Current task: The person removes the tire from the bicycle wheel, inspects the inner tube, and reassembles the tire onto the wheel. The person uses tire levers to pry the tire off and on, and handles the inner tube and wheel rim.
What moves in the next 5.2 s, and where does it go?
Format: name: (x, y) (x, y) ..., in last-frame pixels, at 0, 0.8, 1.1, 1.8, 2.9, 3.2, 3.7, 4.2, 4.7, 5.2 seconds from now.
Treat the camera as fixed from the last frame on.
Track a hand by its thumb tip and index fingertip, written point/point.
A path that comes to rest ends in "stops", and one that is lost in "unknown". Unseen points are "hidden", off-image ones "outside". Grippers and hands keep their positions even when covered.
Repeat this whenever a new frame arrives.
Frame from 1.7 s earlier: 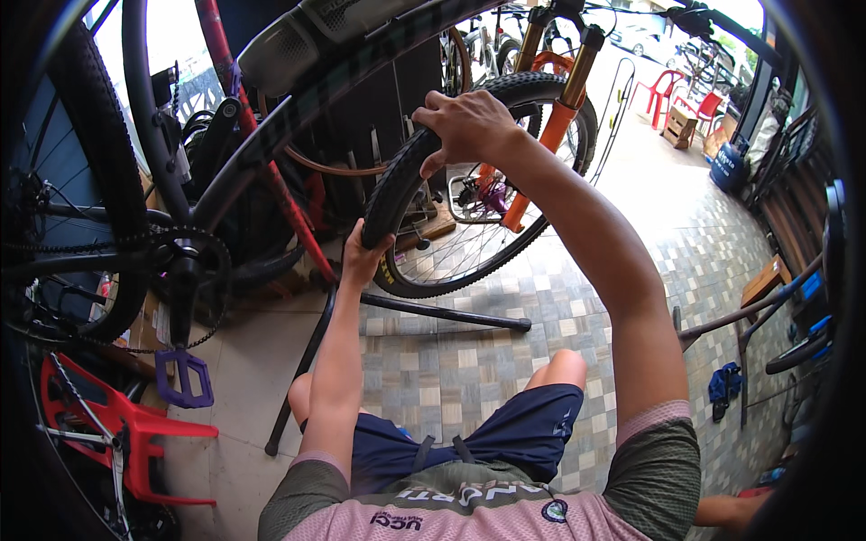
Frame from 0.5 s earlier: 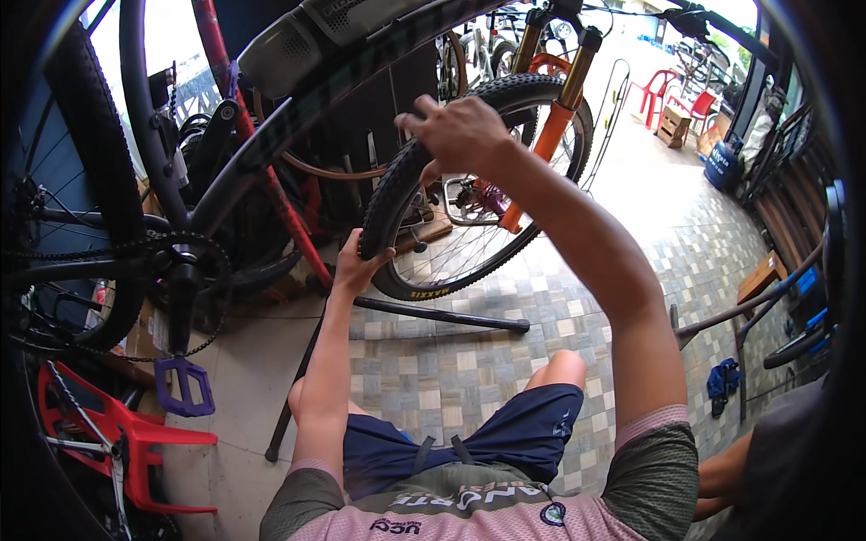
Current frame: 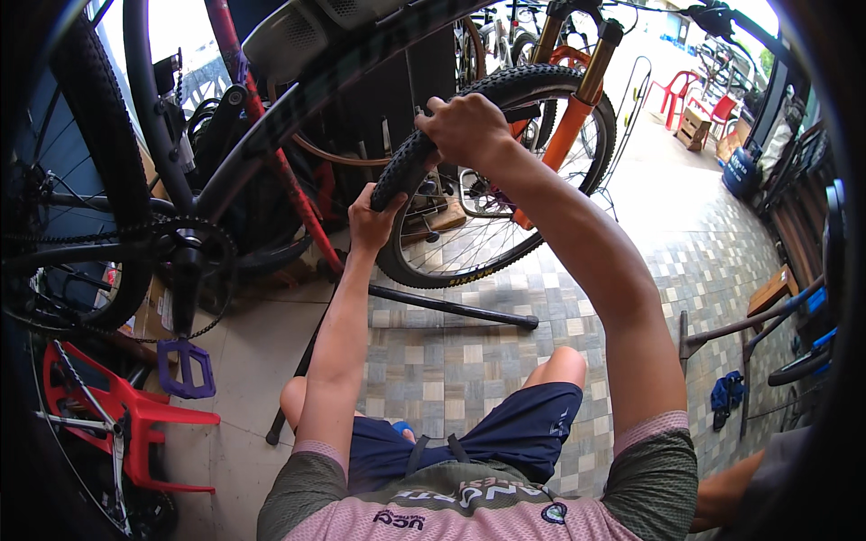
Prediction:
black and blue tire lever: (521, 114) (512, 124) (499, 129) (522, 120) (556, 105) (529, 111) (541, 119) (554, 129) (567, 140) (501, 174)
left hand: (405, 193)/(389, 195) (403, 186)/(388, 197) (396, 195)/(384, 204) (413, 193)/(395, 190) (387, 234)/(380, 219) (410, 198)/(387, 180) (395, 196)/(387, 196) (433, 178)/(406, 158) (417, 194)/(404, 193) (410, 223)/(385, 194)
right hand: (433, 160)/(433, 127) (432, 159)/(435, 134) (422, 164)/(424, 139) (428, 165)/(431, 130) (448, 138)/(457, 90) (433, 149)/(437, 114) (406, 168)/(412, 141) (424, 150)/(437, 142) (460, 150)/(461, 97) (465, 169)/(472, 153)

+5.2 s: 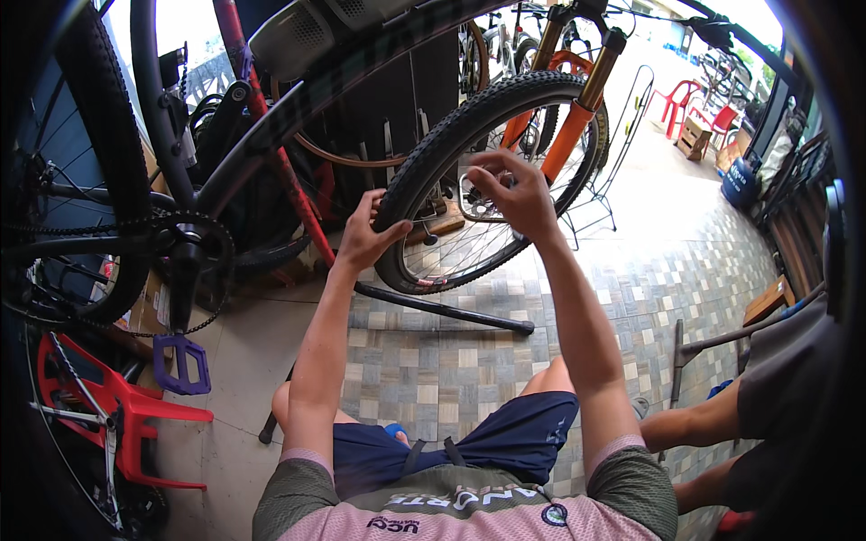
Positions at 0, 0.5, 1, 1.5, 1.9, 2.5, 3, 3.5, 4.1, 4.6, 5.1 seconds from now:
black and blue tire lever: (503, 180) (482, 377) (477, 387) (497, 361) (506, 330) (516, 230) (482, 276) (480, 273) (510, 192) (510, 188) (501, 194)
left hand: (411, 225)/(388, 196) (439, 169)/(414, 164) (425, 202)/(406, 199) (466, 183)/(430, 167) (432, 218)/(408, 210) (450, 200)/(416, 182) (433, 225)/(408, 214) (443, 233)/(414, 212) (469, 216)/(449, 207) (459, 212)/(448, 207) (449, 218)/(444, 211)
right hand: (469, 173)/(476, 158) (494, 349)/(489, 361) (478, 365)/(475, 366) (490, 331)/(488, 325) (491, 299)/(488, 294) (491, 206)/(489, 200) (459, 247)/(449, 222) (455, 238)/(448, 231) (483, 177)/(487, 175) (480, 177)/(487, 179) (473, 185)/(479, 187)

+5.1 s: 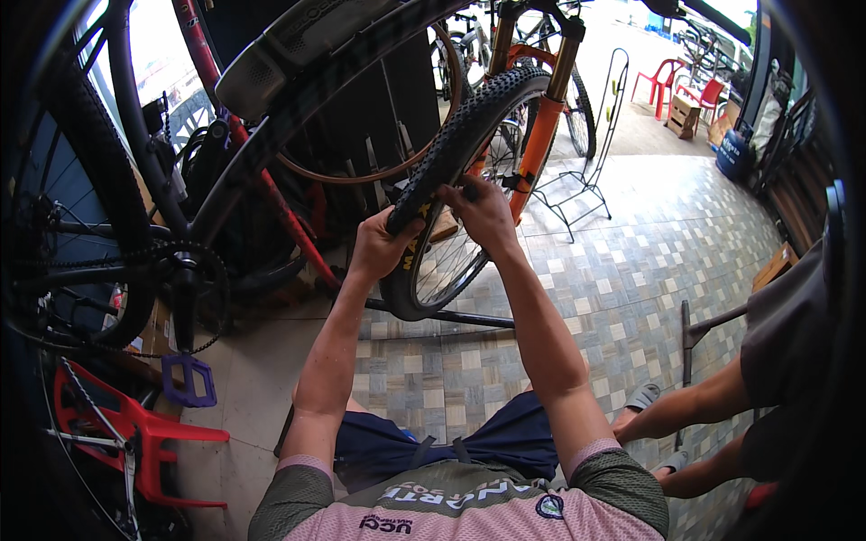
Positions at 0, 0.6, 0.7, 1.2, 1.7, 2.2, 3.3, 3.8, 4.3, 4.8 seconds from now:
black and blue tire lever: (471, 195) (483, 191) (487, 188) (514, 192) (538, 214) (511, 201) hidden (484, 197) hidden hidden
left hand: (422, 224)/(417, 218) (429, 220)/(428, 218) (432, 217)/(431, 218) (463, 210)/(461, 216) (471, 199)/(470, 209) (484, 185)/(483, 195) (487, 176)/(486, 189) (470, 171)/(461, 178) (482, 169)/(480, 181) (478, 174)/(475, 184)
right hand: (441, 190)/(449, 190) (448, 187)/(455, 184) (453, 185)/(460, 182) (480, 174)/(488, 181) (533, 233)/(537, 208) (514, 216)/(512, 197) (507, 219)/(511, 212) (481, 206)/(490, 188) (513, 192)/(521, 203) (508, 214)/(510, 203)

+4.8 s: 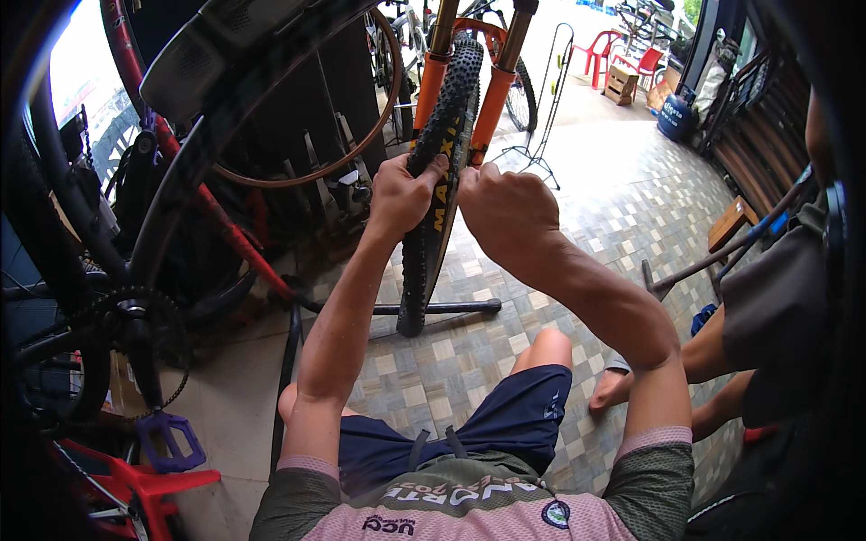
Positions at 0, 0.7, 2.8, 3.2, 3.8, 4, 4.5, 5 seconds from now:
Maxxis bicycle wheel with knobby black tire and purple hub: (440, 187) (442, 184) (447, 162) (436, 158) (430, 160) (428, 164) (428, 166) (423, 172)
black and blue tire lever: hidden (459, 194) hidden hidden (392, 151) (351, 243) (358, 282) (424, 281)
left hand: (442, 160)/(437, 172) (432, 167)/(426, 171) (464, 247)/(448, 230) (399, 283)/(383, 266) (311, 225)/(313, 220) (308, 220)/(313, 219) (307, 216)/(305, 211) (302, 251)/(297, 248)
right hand: (482, 201)/(482, 188) (462, 204)/(469, 191) (472, 202)/(474, 192) (477, 120)/(478, 111) (392, 162)/(390, 151) (346, 245)/(342, 236) (362, 287)/(358, 288) (421, 289)/(420, 288)

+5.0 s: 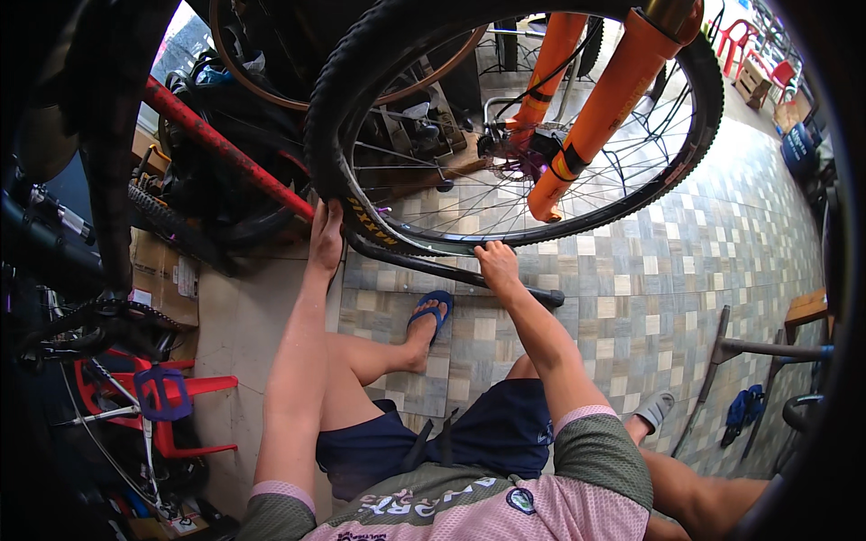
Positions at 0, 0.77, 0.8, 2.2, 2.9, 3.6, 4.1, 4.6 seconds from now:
Maxxis bicycle wheel with knobby black tire and purple hub: (514, 122) (524, 134) (524, 136) (518, 144) (515, 144) (520, 141) (518, 147) (490, 189)
black and blue tire lever: (487, 249) (605, 244) (604, 245) (412, 249) (422, 254) (390, 246) (518, 257) (499, 275)
left hand: (335, 201)/(338, 190) (368, 198)/(330, 183) (367, 200)/(330, 184) (369, 235)/(352, 210) (377, 221)/(353, 207) (385, 223)/(365, 213) (375, 230)/(352, 221) (302, 352)/(285, 328)
right hand: (481, 257)/(481, 256) (585, 248)/(586, 249) (584, 249)/(585, 250) (417, 259)/(413, 246) (430, 264)/(425, 252) (392, 252)/(386, 236) (523, 268)/(522, 258) (504, 282)/(504, 271)

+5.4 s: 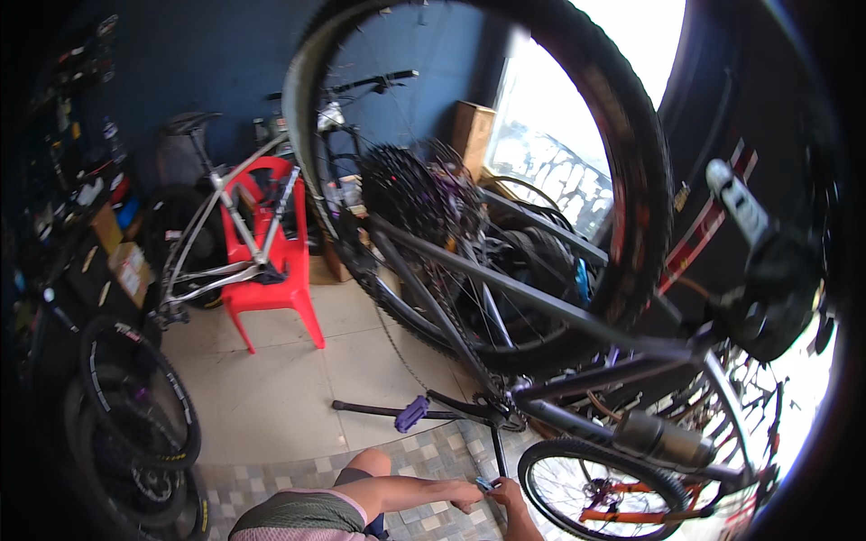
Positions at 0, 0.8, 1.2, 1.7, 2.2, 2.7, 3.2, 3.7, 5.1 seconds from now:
black and blue tire lever: (484, 484) (368, 460) (210, 382) (42, 332) hidden hidden hidden hidden hidden
olive green rag: hidden (24, 310) (24, 310) (24, 310) (24, 323) hidden (37, 364) (28, 339) hidden
left hand: (468, 509)/(473, 502) (228, 506)/(221, 508) (209, 492)/(210, 499) (137, 484)/(147, 496) (94, 424)/(103, 434) (37, 367)/(40, 374) (50, 385)/(51, 379) unknown
right hand: (483, 493)/(492, 484) (371, 473)/(375, 459) (212, 392)/(213, 380) (46, 336)/(46, 326) (33, 329)/(27, 318) unknown

